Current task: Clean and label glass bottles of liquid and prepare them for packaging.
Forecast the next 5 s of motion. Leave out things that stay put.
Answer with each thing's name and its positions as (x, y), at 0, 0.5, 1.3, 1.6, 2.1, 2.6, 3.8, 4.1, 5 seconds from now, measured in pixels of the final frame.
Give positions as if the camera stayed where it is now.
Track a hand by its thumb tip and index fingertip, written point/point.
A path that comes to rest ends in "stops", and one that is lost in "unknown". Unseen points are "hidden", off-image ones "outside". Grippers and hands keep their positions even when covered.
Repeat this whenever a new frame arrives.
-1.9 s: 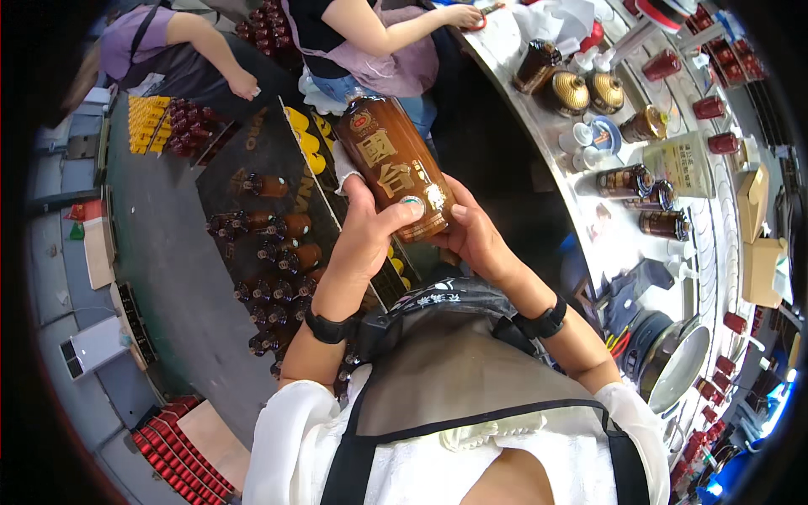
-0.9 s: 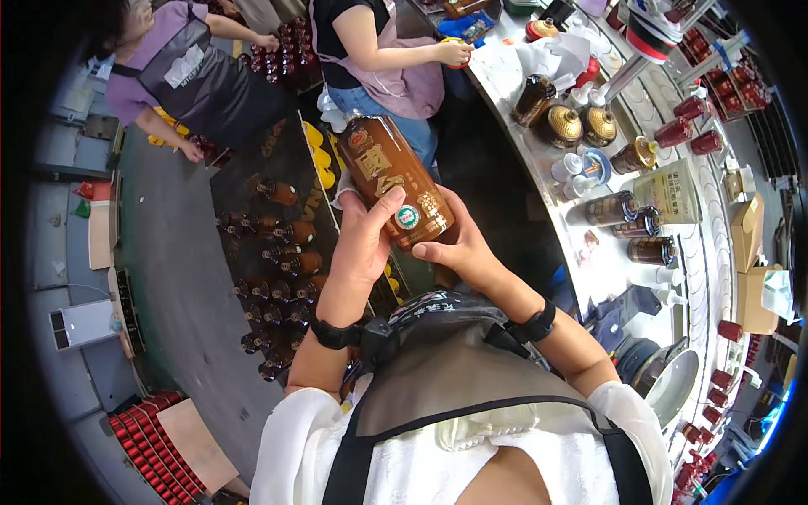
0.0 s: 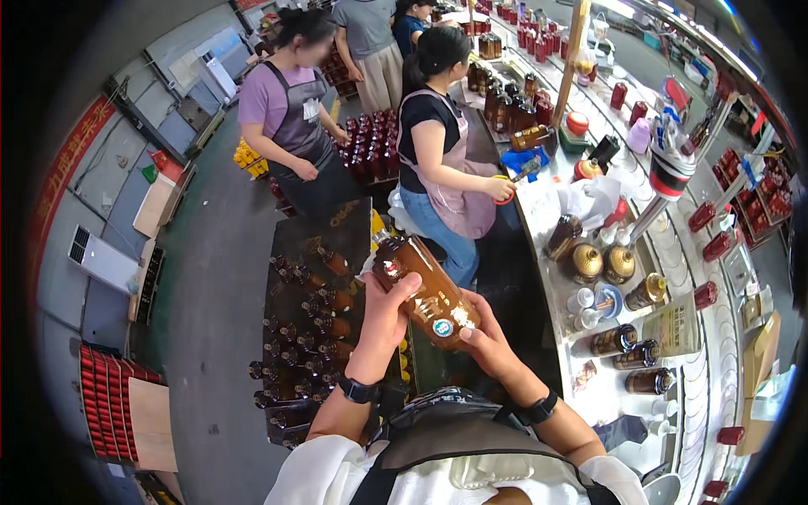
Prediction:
brown glass bottle with gold lettering: (424, 290) (441, 298) (456, 330) (462, 335) (458, 323) (457, 320) (450, 326) (447, 330) (462, 341)
left hand: (416, 275)/(400, 253) (435, 283)/(414, 262) (455, 314)/(447, 294) (460, 320)/(450, 300) (453, 306)/(446, 291) (454, 303)/(444, 288) (447, 307)/(440, 294) (443, 309)/(436, 297) (460, 323)/(451, 310)
right hand: (463, 330)/(457, 293) (490, 323)/(472, 301) (500, 349)/(481, 329) (503, 353)/(484, 333) (499, 341)/(481, 326) (499, 337)/(480, 325) (492, 339)/(474, 329) (489, 342)/(472, 332) (502, 355)/(485, 345)

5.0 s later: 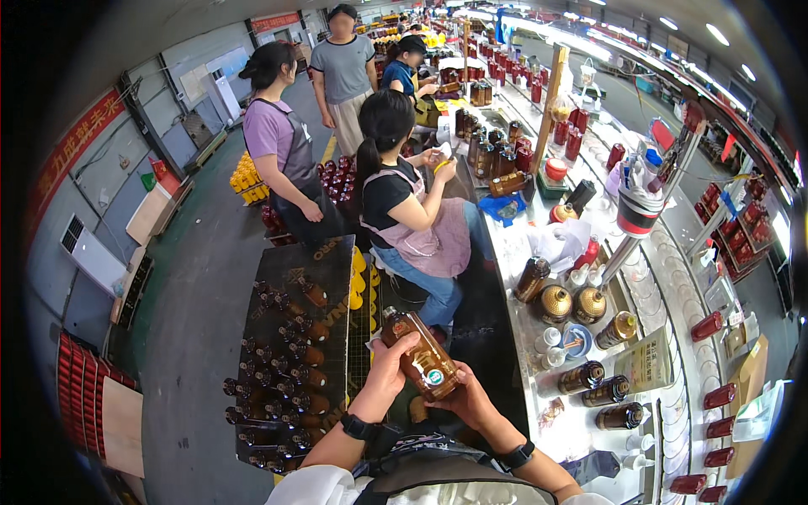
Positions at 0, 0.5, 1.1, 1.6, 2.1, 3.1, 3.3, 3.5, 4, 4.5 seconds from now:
brown glass bottle with gold lettering: (420, 355) (425, 355) (424, 354) (426, 355) (412, 353) (389, 367) (388, 364) (385, 362) (383, 349) (381, 339)
left hand: (417, 335)/(412, 325) (421, 336)/(408, 328) (420, 337)/(411, 328) (418, 336)/(418, 328) (406, 333)/(398, 327) (382, 347)/(380, 338) (381, 345)/(378, 336) (377, 341)/(374, 333) (376, 329)/(368, 325) (374, 319)/(363, 318)
right hand: (458, 369)/(444, 363) (463, 370)/(448, 365) (460, 371)/(446, 365) (463, 372)/(447, 366) (446, 366)/(433, 362) (426, 379)/(415, 373) (424, 379)/(414, 371) (420, 374)/(411, 368) (417, 359)/(405, 357) (416, 349)/(404, 347)

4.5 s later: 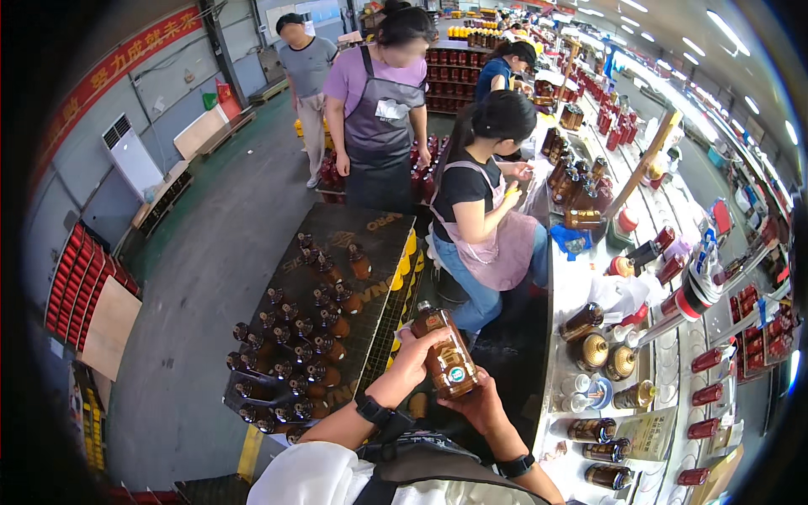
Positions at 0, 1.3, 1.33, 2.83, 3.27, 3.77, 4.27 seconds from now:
brown glass bottle with gold lettering: (444, 351) (415, 331) (415, 330) (405, 326) stops
left hand: (447, 330)/(430, 322) (415, 309)/(399, 310) (413, 309)/(397, 310) (403, 303)/(390, 305) (404, 305)/(398, 305) (405, 305)/(391, 310) (406, 309)/(395, 312)
right hand: (479, 373)/(463, 364) (453, 342)/(431, 343) (452, 342)/(430, 343) (441, 333)/(418, 336) (442, 332)/(420, 337) (444, 332)/(420, 339) (447, 337)/(423, 343)

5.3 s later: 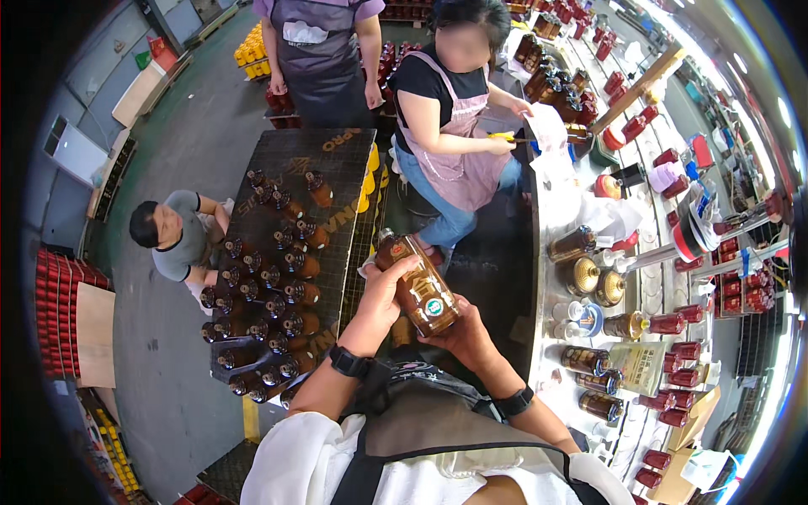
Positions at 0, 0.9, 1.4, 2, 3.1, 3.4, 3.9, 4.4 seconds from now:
brown glass bottle with gold lettering: (417, 285) (417, 289) (428, 296) (422, 303) (425, 312) (424, 309) (420, 308) (416, 308)
left hand: (415, 258)/(412, 244) (415, 262)/(406, 253) (429, 271)/(410, 262) (424, 277)/(403, 272) (425, 288)/(401, 282) (422, 285)/(400, 280) (417, 283)/(395, 281) (413, 282)/(391, 281)
right hand: (461, 300)/(439, 294) (460, 305)/(439, 297) (475, 313)/(449, 305) (475, 318)/(446, 312) (476, 321)/(444, 322) (474, 318)/(442, 320) (471, 317)/(438, 319) (466, 315)/(435, 319)

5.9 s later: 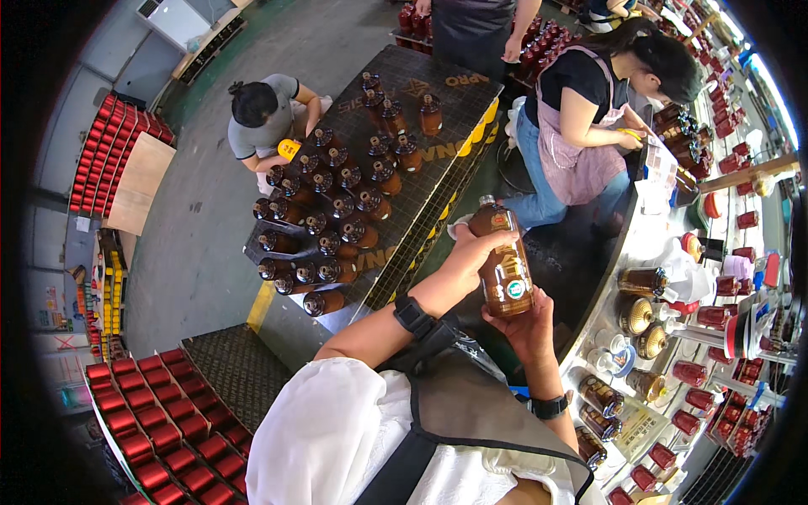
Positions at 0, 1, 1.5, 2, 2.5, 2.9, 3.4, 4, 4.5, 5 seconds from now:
brown glass bottle with gold lettering: (501, 260) (505, 263) (506, 265) (510, 266) (548, 272) (582, 317) (604, 387) (591, 446) (579, 449) (573, 436)
left hand: (514, 234)/(487, 224) (520, 237)/(491, 226) (521, 237)/(494, 227) (523, 240)/(497, 227) (551, 244)/(549, 232) (589, 303)/(593, 278) (565, 394)/(620, 350) (623, 352)/(635, 324) (629, 247)/(632, 232) (501, 241)/(513, 215)
right hand: (544, 289)/(512, 279) (544, 291)/(517, 283) (545, 292)/(516, 282) (547, 293)/(518, 285) (571, 305)/(550, 290) (595, 325)/(584, 303) (577, 387)/(608, 362) (580, 441)/(588, 459) (579, 436)/(581, 448) (564, 435)/(561, 448)

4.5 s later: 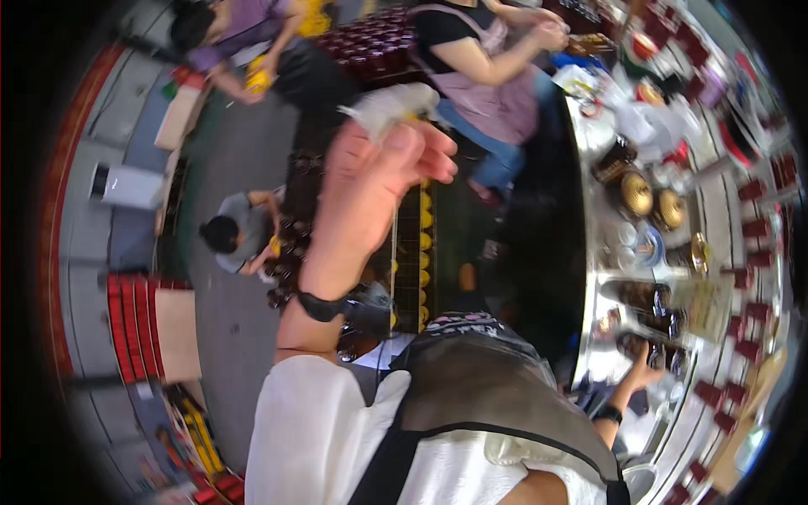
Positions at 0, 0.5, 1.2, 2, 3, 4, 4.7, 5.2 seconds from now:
brown glass bottle with gold lettering: (646, 350) (632, 341) (632, 341) hidden hidden hidden hidden hidden
yellow bottle: (274, 247) (274, 247) (274, 247) (274, 247) (274, 247) (274, 247) (291, 180) (294, 184)
left hand: (401, 132)/(422, 119) (376, 207)/(382, 183) (276, 234)/(279, 217) (244, 271)/(247, 261) (249, 226)/(251, 224) (247, 235)/(251, 234) (280, 306)/(281, 307) (278, 307)/(280, 308)
right hand: (644, 338)/(656, 348) (632, 346)/(639, 359) (523, 266)/(523, 273) (438, 227)/(439, 233) (403, 179)/(401, 182) (363, 165)/(362, 168) (268, 181)/(262, 172) (264, 177)/(264, 173)

